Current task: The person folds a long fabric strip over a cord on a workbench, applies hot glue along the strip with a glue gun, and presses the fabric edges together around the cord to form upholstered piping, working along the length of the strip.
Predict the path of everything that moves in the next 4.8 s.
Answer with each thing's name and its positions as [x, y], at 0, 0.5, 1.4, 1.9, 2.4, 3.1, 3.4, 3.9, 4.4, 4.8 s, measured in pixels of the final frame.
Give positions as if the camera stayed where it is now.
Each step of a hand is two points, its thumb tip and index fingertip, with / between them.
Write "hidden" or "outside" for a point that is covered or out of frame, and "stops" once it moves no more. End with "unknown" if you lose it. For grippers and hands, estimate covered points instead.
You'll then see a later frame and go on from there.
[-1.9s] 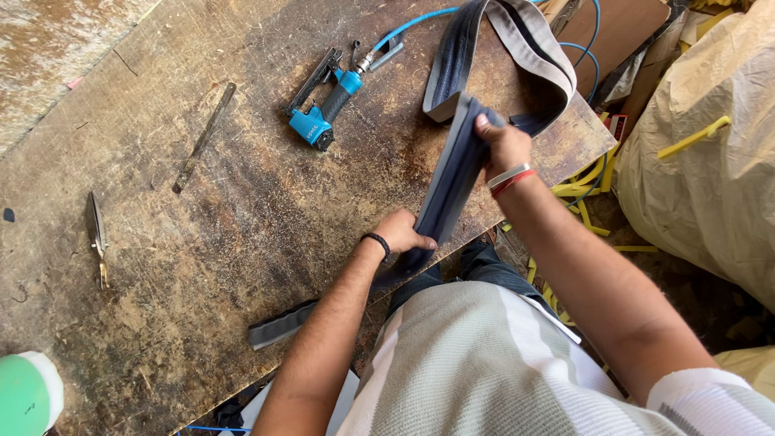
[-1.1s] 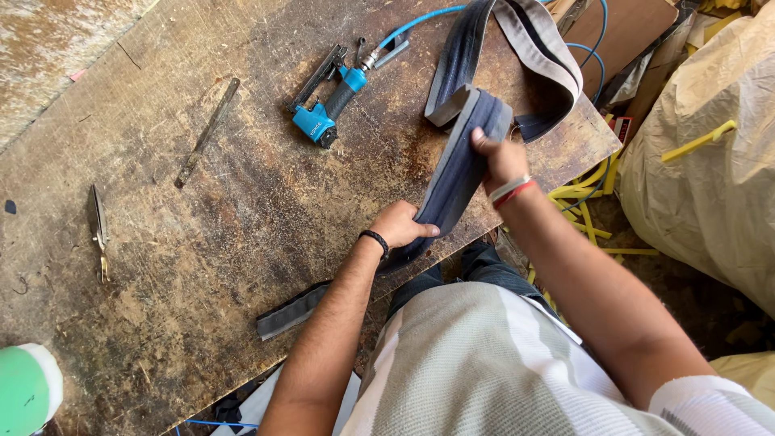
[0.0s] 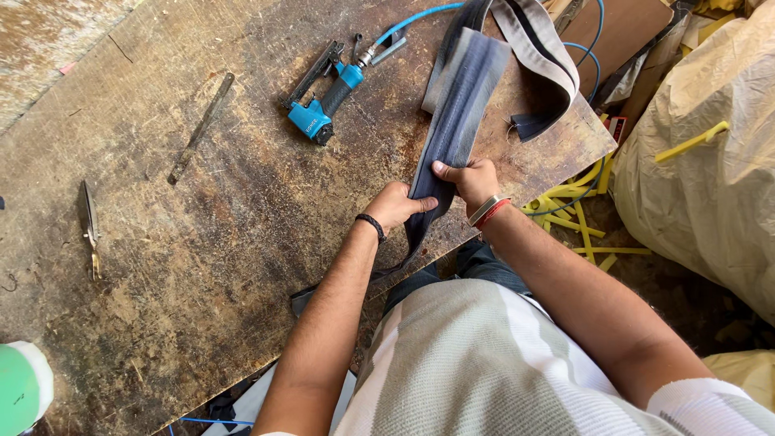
long grey and blue fabric strip with black stripe: [472, 79] [480, 86] [510, 98] [495, 77] [470, 75] [469, 69] [462, 70] stops
left hand: [439, 201]/[434, 203] [431, 228]/[419, 220] [438, 235]/[419, 223] [432, 221]/[422, 210] [433, 205]/[418, 201] [440, 193]/[440, 192] [443, 186]/[443, 184] [460, 202]/[454, 192] [453, 183]/[452, 181] [468, 206]/[461, 206]
right hand: [430, 162]/[432, 162] [459, 105]/[461, 113] [523, 63]/[516, 64] [432, 193]/[419, 205] [441, 141]/[444, 151] [448, 148]/[435, 156] [448, 165]/[444, 174] [443, 150]/[441, 151] [449, 127]/[446, 132] [459, 117]/[460, 124]

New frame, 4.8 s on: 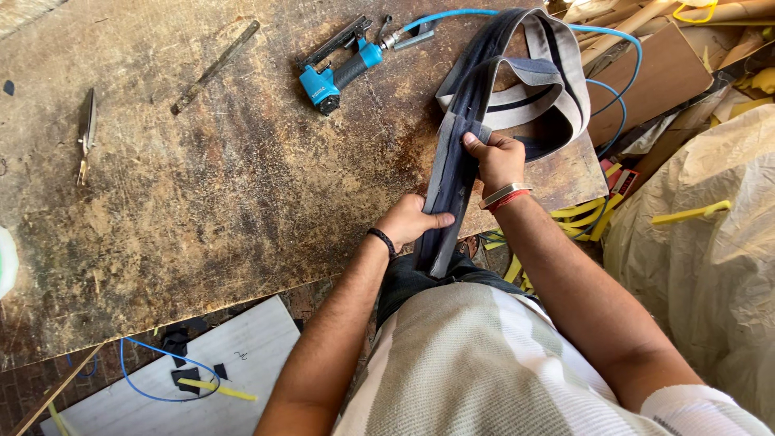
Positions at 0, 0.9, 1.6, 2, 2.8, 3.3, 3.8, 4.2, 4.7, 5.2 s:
long grey and blue fabric strip with black stripe: [477, 87] [497, 103] [474, 90] [468, 92] [438, 116] [419, 163] [425, 161] [434, 160] [438, 159] [430, 163]
left hand: [451, 219]/[446, 218] [428, 211]/[426, 210] [386, 219]/[387, 218] [365, 208]/[367, 210] [230, 205]/[246, 191] [296, 232]/[299, 225] [302, 219]/[301, 219] [311, 227]/[311, 221] [317, 216]/[313, 214] [305, 216]/[306, 212]
right hand: [464, 130]/[464, 138] [518, 92]/[502, 102] [473, 125]/[465, 126] [382, 191]/[380, 193] [345, 179]/[345, 177] [344, 179]/[338, 186] [299, 196]/[301, 199] [359, 151]/[345, 165] [320, 184]/[319, 189] [329, 167]/[305, 183]

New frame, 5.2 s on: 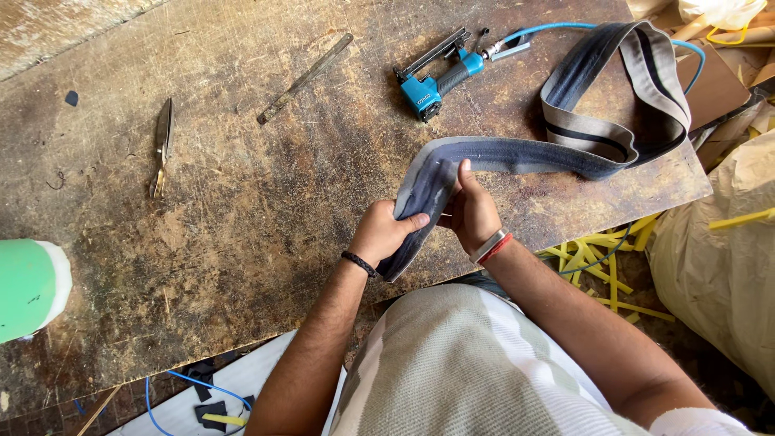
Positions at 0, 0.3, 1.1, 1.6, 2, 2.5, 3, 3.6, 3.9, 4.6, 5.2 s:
long grey and blue fabric strip with black stripe: [579, 159] [578, 159] [577, 161] [576, 158] [491, 181] [450, 201] [448, 203] [435, 225] [418, 255] [422, 243] [424, 240]
left hand: [427, 219]/[420, 216] [440, 218]/[430, 219] [454, 213]/[437, 217] [401, 238]/[398, 232] [354, 262]/[342, 244] [352, 293]/[355, 252] [350, 293]/[358, 249] [316, 260]/[317, 249] [272, 225]/[263, 203] [292, 233]/[307, 226] [319, 245]/[322, 244]
right hand: [465, 167]/[431, 185] [443, 178]/[435, 191] [460, 170]/[446, 178] [458, 159]/[448, 177] [403, 220]/[409, 224] [350, 288]/[364, 255] [338, 289]/[360, 253] [332, 267]/[338, 258] [334, 282]/[340, 247] [334, 275]/[331, 264] [334, 257]/[337, 241]

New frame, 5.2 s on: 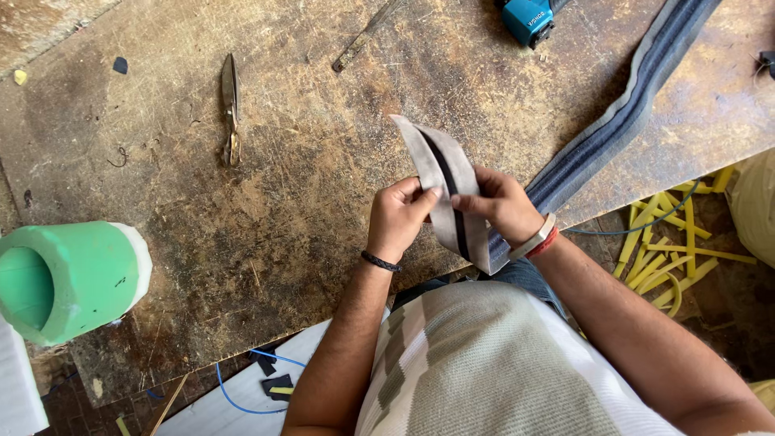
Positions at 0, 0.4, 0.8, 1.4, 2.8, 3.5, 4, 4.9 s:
long grey and blue fabric strip with black stripe: [569, 170] [576, 171] [579, 168] [562, 176] [529, 171] [457, 213] [430, 206] [397, 177]
left hand: [435, 190]/[435, 190] [449, 202]/[442, 204] [447, 198]/[447, 187] [413, 123]/[408, 133] [401, 186]/[404, 193] [394, 189]/[384, 184] [399, 192]/[408, 186] [404, 169]/[400, 169]
right hand: [456, 201]/[452, 184] [478, 176]/[461, 186] [468, 204]/[456, 191] [457, 240]/[460, 235] [437, 223]/[438, 212] [444, 236]/[443, 223] [452, 229]/[451, 213] [457, 225]/[455, 209]

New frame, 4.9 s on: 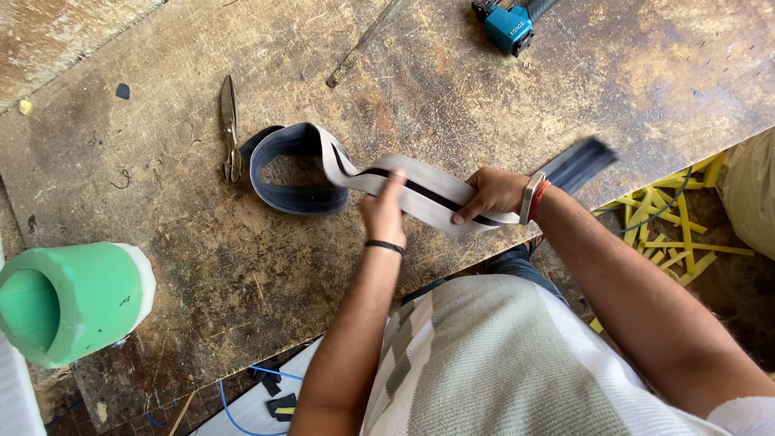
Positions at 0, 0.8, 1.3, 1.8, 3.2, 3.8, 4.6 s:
long grey and blue fabric strip with black stripe: [394, 182] [361, 157] [335, 182] [357, 186] [342, 204] [342, 210] [347, 211]
left hand: [399, 174]/[395, 174] [392, 170]/[388, 172] [355, 180]/[365, 192] [514, 215]/[505, 173] [406, 215]/[399, 179] [404, 221]/[396, 184] [412, 209]/[390, 175]
right hand: [454, 225]/[452, 211] [478, 223]/[476, 213] [505, 176]/[504, 165] [512, 174]/[529, 149] [474, 192]/[496, 152] [398, 225]/[415, 187] [498, 184]/[502, 175]

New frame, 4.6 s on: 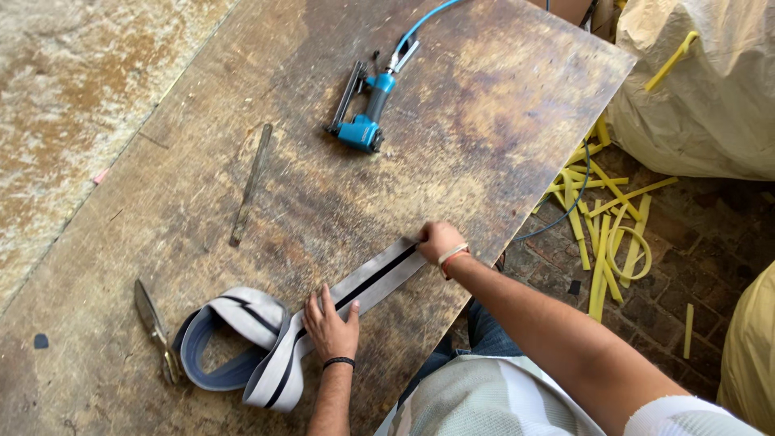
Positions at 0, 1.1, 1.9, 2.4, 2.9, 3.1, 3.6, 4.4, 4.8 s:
long grey and blue fabric strip with black stripe: [294, 339] [494, 205] [484, 215] [453, 252] [442, 260] [437, 271] [412, 299] [398, 296] [348, 366]
left hand: [357, 301]/[322, 281] [505, 197]/[496, 198] [491, 203]/[474, 200] [440, 286]/[420, 290] [437, 288]/[409, 293] [440, 285]/[413, 288] [382, 356]/[365, 350] [359, 364]/[330, 362] outside
right hand: [416, 244]/[417, 233] [544, 93]/[560, 95] [511, 110]/[525, 76] [507, 106]/[521, 75] [508, 91]/[544, 56] [433, 238]/[432, 198] [422, 231]/[423, 196] [348, 358]/[329, 322] [347, 357]/[329, 321]

